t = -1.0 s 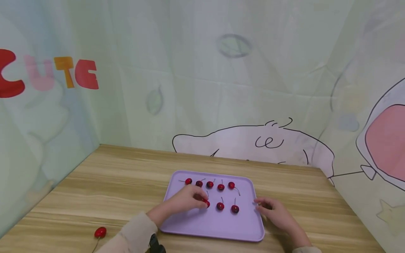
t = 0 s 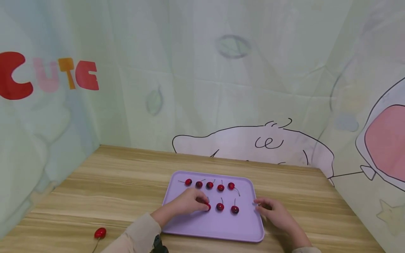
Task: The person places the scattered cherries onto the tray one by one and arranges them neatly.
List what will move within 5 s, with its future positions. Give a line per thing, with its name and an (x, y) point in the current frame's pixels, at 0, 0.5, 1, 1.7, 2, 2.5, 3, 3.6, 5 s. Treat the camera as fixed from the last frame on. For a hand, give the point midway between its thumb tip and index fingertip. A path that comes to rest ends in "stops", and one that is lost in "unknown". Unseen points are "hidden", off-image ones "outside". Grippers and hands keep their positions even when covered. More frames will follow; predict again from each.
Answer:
red cherry with stem: (100, 233) (100, 233) (100, 233) (100, 233) (100, 233) (100, 233) (100, 233) (103, 232) (159, 195)
left hand: (202, 205) (201, 205) (184, 196) (142, 191) (125, 199) (104, 215) (97, 224) (101, 227) (155, 194)

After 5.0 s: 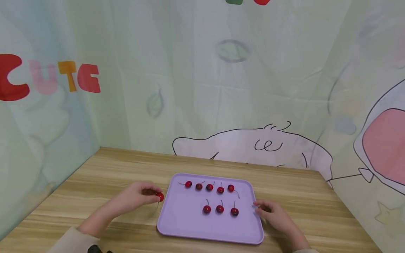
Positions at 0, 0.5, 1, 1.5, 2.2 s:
red cherry with stem: (159, 197) (177, 194) (184, 200) (187, 204) hidden
left hand: (156, 196) (172, 192) (179, 197) (182, 202) unknown

